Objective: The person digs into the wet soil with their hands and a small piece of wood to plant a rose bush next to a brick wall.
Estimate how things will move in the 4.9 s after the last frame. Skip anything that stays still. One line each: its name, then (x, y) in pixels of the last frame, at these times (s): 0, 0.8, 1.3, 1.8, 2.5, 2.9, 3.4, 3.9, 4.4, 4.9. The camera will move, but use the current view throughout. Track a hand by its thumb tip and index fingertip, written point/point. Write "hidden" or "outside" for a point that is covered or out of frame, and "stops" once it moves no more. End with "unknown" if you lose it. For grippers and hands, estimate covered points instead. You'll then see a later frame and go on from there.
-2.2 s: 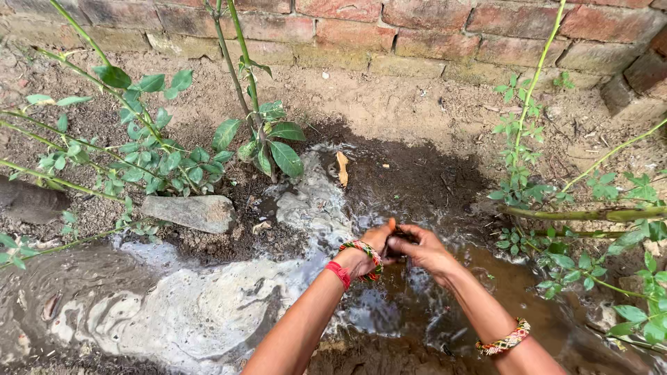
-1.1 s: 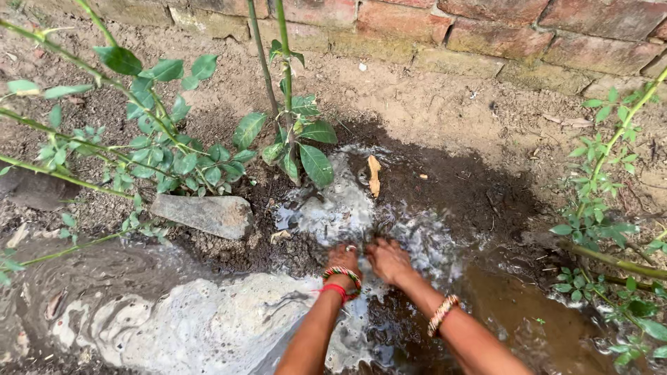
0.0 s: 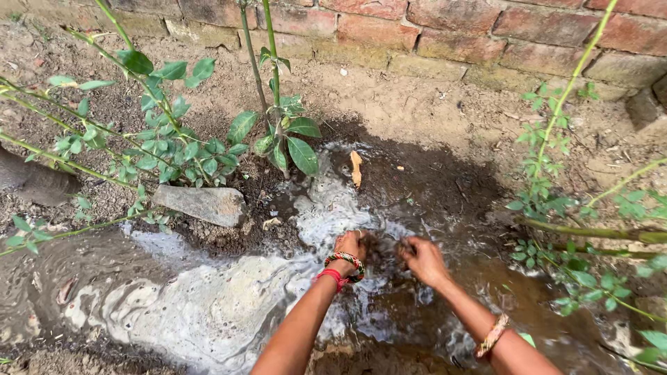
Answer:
bunch of thin muddy twigs: hidden hidden (373, 249) (424, 232) (532, 279) outside outside outside outside hidden
left hand: (361, 241)/(365, 233) (340, 235)/(337, 219) (373, 253)/(370, 247) (427, 247)/(418, 214) (533, 307)/(535, 292) outside outside outside outside outside
right hand: (405, 256)/(404, 242) (385, 220)/(374, 204) (383, 254)/(380, 247) (436, 241)/(435, 227) (554, 277)/(555, 264) outside outside outside outside outside

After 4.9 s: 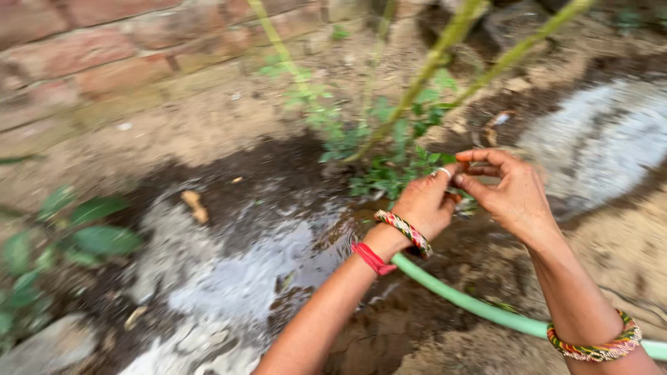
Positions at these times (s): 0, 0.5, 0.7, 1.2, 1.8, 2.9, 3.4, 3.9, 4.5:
left hand: (451, 199)/(458, 167) (281, 206)/(279, 187) (248, 224)/(236, 206) (235, 252)/(209, 230) (239, 267)/(222, 241) (243, 279)/(240, 269) (246, 277)/(243, 267) (291, 263)/(283, 247) (287, 271)/(282, 260)
right hand: (460, 180)/(461, 159) (304, 199)/(305, 184) (274, 209)/(274, 196) (250, 227)/(243, 194) (239, 249)/(232, 213) (276, 212)/(269, 195) (285, 253)/(284, 231) (308, 218)/(296, 209) (314, 251)/(303, 234)

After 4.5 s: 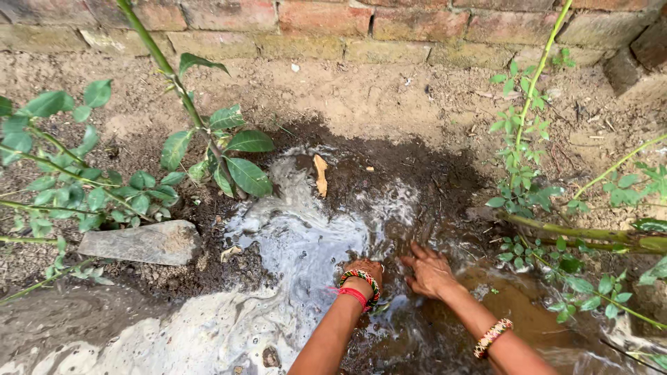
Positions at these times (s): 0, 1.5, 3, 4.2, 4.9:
left hand: (375, 287)/(372, 270) (342, 242)/(341, 227) (329, 233)/(325, 222) (376, 249)/(375, 243) (384, 259)/(377, 253)
right hand: (411, 281)/(405, 255) (377, 212)/(378, 180) (418, 210)/(405, 202) (446, 201)/(432, 189) (421, 227)/(403, 221)

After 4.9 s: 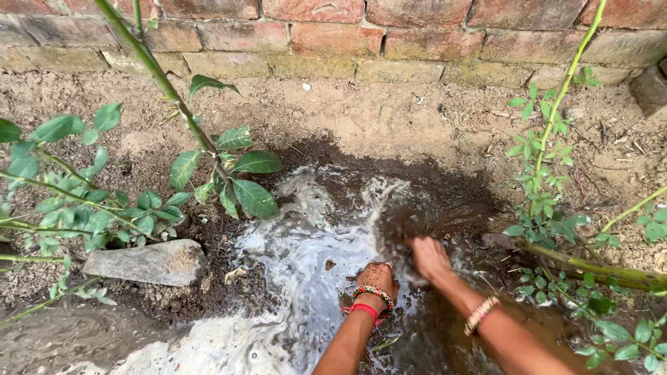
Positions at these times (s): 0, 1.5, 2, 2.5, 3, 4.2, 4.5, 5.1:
tan dry leaf-like piece: hidden (417, 273) (409, 324) outside outside outside outside outside
left hand: (393, 284)/(386, 278) (382, 310)/(379, 298) (368, 328)/(361, 304) (359, 362)/(361, 344) (387, 351)/(388, 338) (520, 360)/(519, 333) outside outside
right hand: (432, 250)/(413, 244) (427, 278)/(415, 265) (397, 318)/(387, 299) (392, 360)/(381, 340) (390, 348)/(391, 341) (533, 362)/(530, 353) outside outside

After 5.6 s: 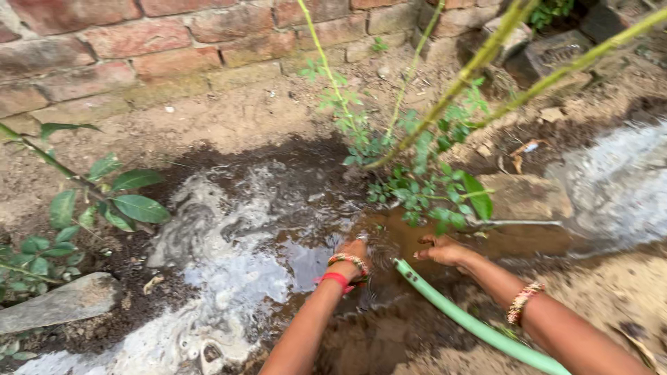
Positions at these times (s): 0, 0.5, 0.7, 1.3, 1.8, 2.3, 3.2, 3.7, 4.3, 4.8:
left hand: (362, 262)/(360, 252) (318, 269)/(316, 249) (299, 266)/(298, 242) (282, 258)/(280, 240) (318, 272)/(315, 252) (328, 289)/(331, 278) (271, 324)/(273, 304) (283, 284)/(281, 271) (280, 304)/(277, 303) (279, 344)/(277, 339)
right hand: (414, 258)/(418, 243) (363, 242)/(390, 231) (335, 249)/(362, 233) (311, 278)/(297, 261) (333, 253)/(328, 237) (361, 273)/(358, 250) (289, 328)/(276, 288) (293, 277)/(295, 258) (290, 320)/(290, 291) (296, 342)/(287, 326)

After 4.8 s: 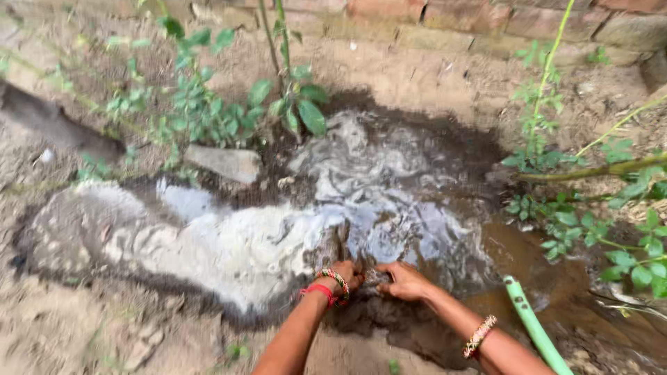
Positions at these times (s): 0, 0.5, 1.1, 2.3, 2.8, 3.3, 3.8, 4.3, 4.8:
left hand: (363, 281)/(360, 277) (346, 294)/(349, 287) (339, 250)/(336, 239) (299, 286)/(305, 284) (275, 290)/(278, 284) (293, 219)/(293, 200) (300, 228)/(303, 219) (318, 267)/(323, 253) (355, 293)/(361, 289)
right hand: (381, 288)/(376, 271) (383, 298)/(365, 283) (364, 256)/(364, 244) (321, 292)/(315, 274) (304, 277)/(298, 269) (315, 220)/(312, 189) (320, 229)/(309, 205) (340, 259)/(325, 242) (378, 288)/(374, 282)

